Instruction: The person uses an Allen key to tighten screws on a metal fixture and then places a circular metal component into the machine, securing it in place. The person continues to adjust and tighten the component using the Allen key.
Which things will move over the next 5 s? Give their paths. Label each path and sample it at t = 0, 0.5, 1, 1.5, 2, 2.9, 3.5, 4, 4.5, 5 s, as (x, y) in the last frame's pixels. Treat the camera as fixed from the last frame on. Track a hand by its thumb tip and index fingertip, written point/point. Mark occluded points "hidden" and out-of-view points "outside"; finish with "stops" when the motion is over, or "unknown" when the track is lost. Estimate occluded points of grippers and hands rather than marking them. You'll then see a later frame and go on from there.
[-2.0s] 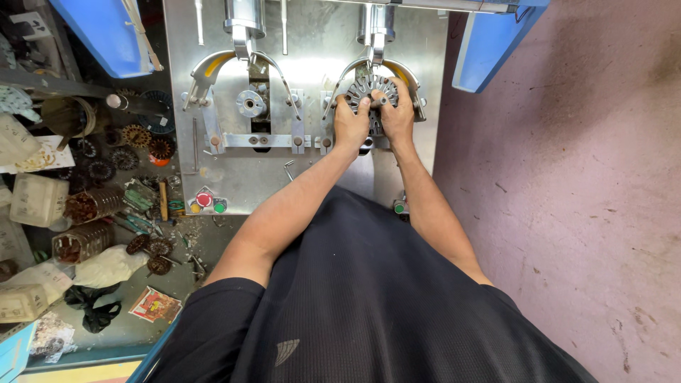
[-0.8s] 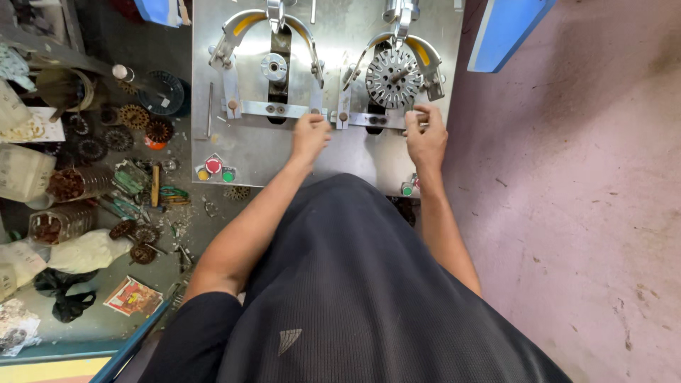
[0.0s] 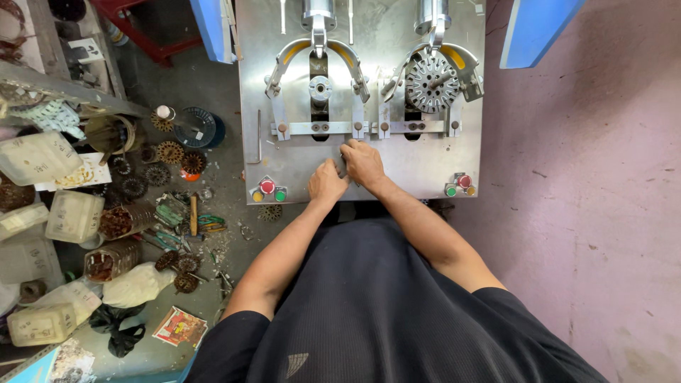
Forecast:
round slotted metal stator: (432, 84) (432, 84) (432, 84) (432, 84) (432, 84) (432, 84) (432, 84) (451, 78) stops
shiny Allen key: (344, 166) (331, 156) (384, 158) (403, 167) (433, 135) (439, 122) (435, 133) (436, 137) (431, 134) (430, 134)
darker Allen key: (344, 166) (336, 168) (329, 170) (306, 157) (292, 162) stops
left hand: (349, 177)/(335, 169) (326, 175)/(311, 167) (322, 164)/(314, 163) (306, 169)/(299, 166) (416, 124)/(419, 121) (423, 110)/(422, 105) (427, 110)/(426, 102) (461, 105)/(443, 51) stops
right hand: (346, 155)/(345, 153) (349, 149)/(354, 146) (397, 167)/(400, 169) (419, 171)/(414, 162) (446, 144)/(444, 137) (437, 136)/(444, 126) (447, 131)/(436, 135) (449, 132)/(436, 136) (449, 131)/(435, 136) (441, 131)/(433, 137)

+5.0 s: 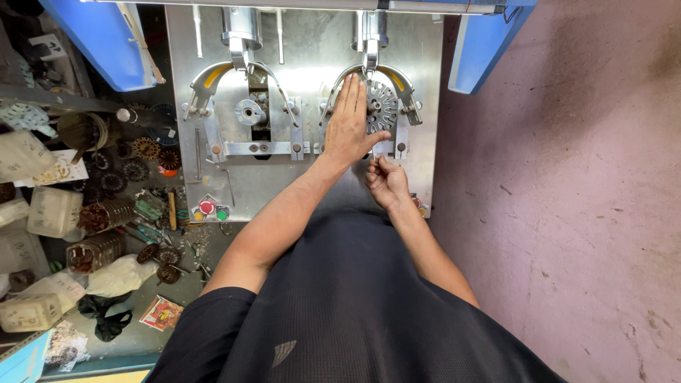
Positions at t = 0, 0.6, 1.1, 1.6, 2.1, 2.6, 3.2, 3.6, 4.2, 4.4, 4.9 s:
left hand: (388, 137)/(360, 81) (386, 137)/(360, 80) (365, 151)/(361, 143) (364, 133)/(371, 131) (359, 130)/(363, 130) (357, 130)/(360, 131) (355, 131)/(361, 133) (358, 132)/(364, 132) (361, 132)/(359, 133) (360, 132)/(360, 133) (366, 141)/(353, 128)
right hand: (383, 155)/(373, 162) (373, 154)/(371, 161) (379, 152)/(371, 159) (376, 159)/(370, 165) (368, 160)/(363, 166) (365, 159)/(361, 167) (364, 158)/(358, 167) (368, 157)/(363, 165) (366, 160)/(362, 166) (364, 158)/(360, 164) (367, 163)/(367, 172)

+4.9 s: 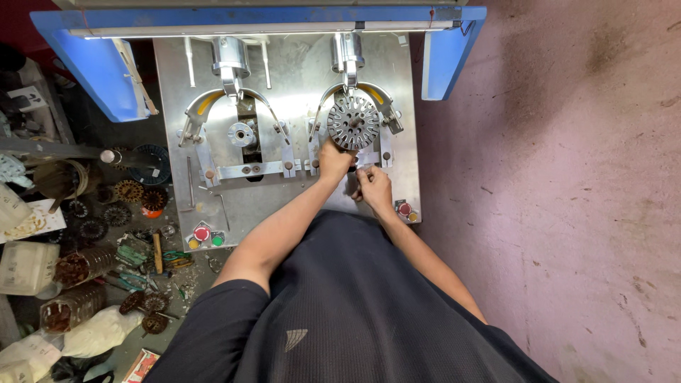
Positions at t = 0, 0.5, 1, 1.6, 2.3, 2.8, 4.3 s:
round slotted metal stator: (353, 123) (353, 123) (353, 123) (353, 123) (353, 123) (354, 110) (360, 108)
shiny Allen key: (359, 168) (352, 194) stops
left hand: (354, 149)/(341, 139) (370, 147)/(327, 111) (371, 149)/(328, 113) (372, 148)/(328, 112) (369, 142)/(326, 109) (370, 136)/(350, 98) (374, 132)/(352, 92)
right hand: (358, 170)/(358, 179) (358, 200)/(363, 198) (398, 208)/(408, 203) (396, 212)/(409, 200) (402, 203)/(409, 201) (405, 192)/(412, 187) (347, 126)/(352, 107)

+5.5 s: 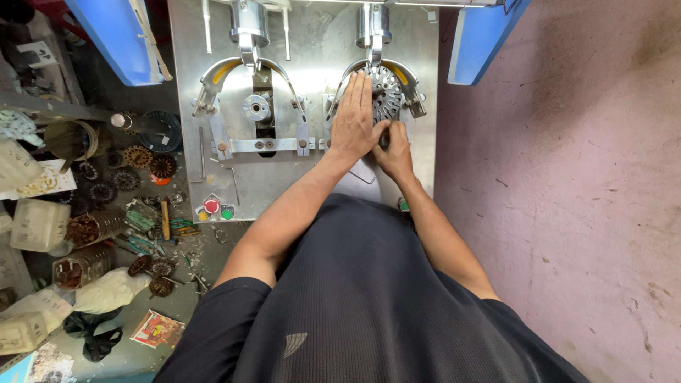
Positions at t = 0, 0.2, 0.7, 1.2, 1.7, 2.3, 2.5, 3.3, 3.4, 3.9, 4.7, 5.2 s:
shiny Allen key: (362, 179) (362, 179) (362, 179) (362, 179) (362, 179) (362, 179) (362, 179) hidden hidden hidden (362, 177) (383, 137)
left hand: (386, 123)/(366, 76) (388, 123)/(367, 76) (386, 124)/(367, 77) (388, 125)/(368, 77) (357, 73)/(342, 47) (352, 139)/(355, 144) (369, 168)/(373, 170) (379, 167)/(382, 171) (378, 168)/(382, 171) (377, 169)/(381, 173) (356, 159)/(350, 153) (378, 118)/(379, 118)
right hand: (375, 140)/(385, 126) (369, 119)/(380, 101) (368, 109)/(376, 92) (367, 108)/(374, 92) (391, 181)/(400, 167) (412, 200)/(415, 187) (409, 201)/(423, 189) (412, 193)/(420, 194) (411, 193)/(418, 195) (405, 193)/(413, 192) (371, 182)/(372, 179) (386, 144)/(385, 139)

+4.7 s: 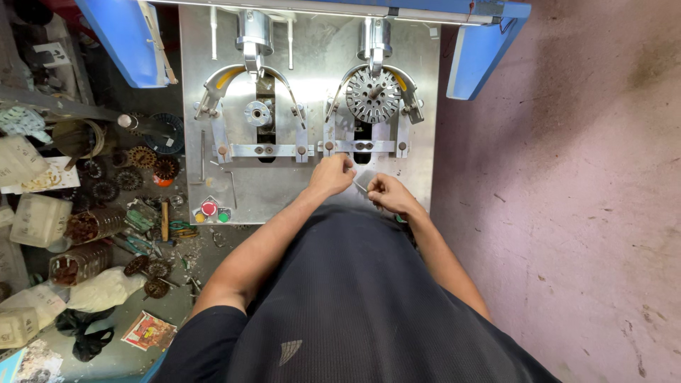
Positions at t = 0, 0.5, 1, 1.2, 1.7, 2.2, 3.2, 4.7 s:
shiny Allen key: (361, 187) (384, 149) (380, 140) (378, 140) (375, 145) (374, 147) (373, 147) (381, 142)
left hand: (355, 170)/(350, 163) (379, 131)/(380, 131) (369, 119)/(372, 121) (366, 117)/(370, 119) (363, 117)/(366, 119) (365, 119)/(369, 121) (365, 118)/(368, 119) (373, 125)/(374, 119)
right hand: (370, 193)/(371, 190) (386, 156)/(385, 151) (378, 150)/(381, 146) (376, 150)/(378, 146) (384, 146)/(375, 152) (386, 147)/(377, 156) (382, 146)/(373, 152) (388, 145)/(383, 152)

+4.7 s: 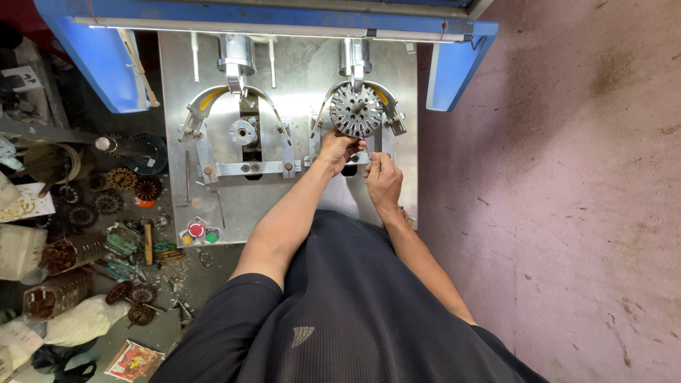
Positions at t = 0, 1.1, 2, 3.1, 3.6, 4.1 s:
shiny Allen key: (367, 151) (350, 192) (293, 212) stops
left hand: (358, 134)/(358, 129) (350, 162)/(350, 157) (342, 300)/(323, 283) (378, 356)/(352, 270) outside/(509, 367) (375, 381)/(459, 363)
right hand: (373, 154)/(369, 160) (357, 179)/(362, 180) (422, 9)/outside (426, 12)/outside (408, 7)/outside (410, 3)/outside

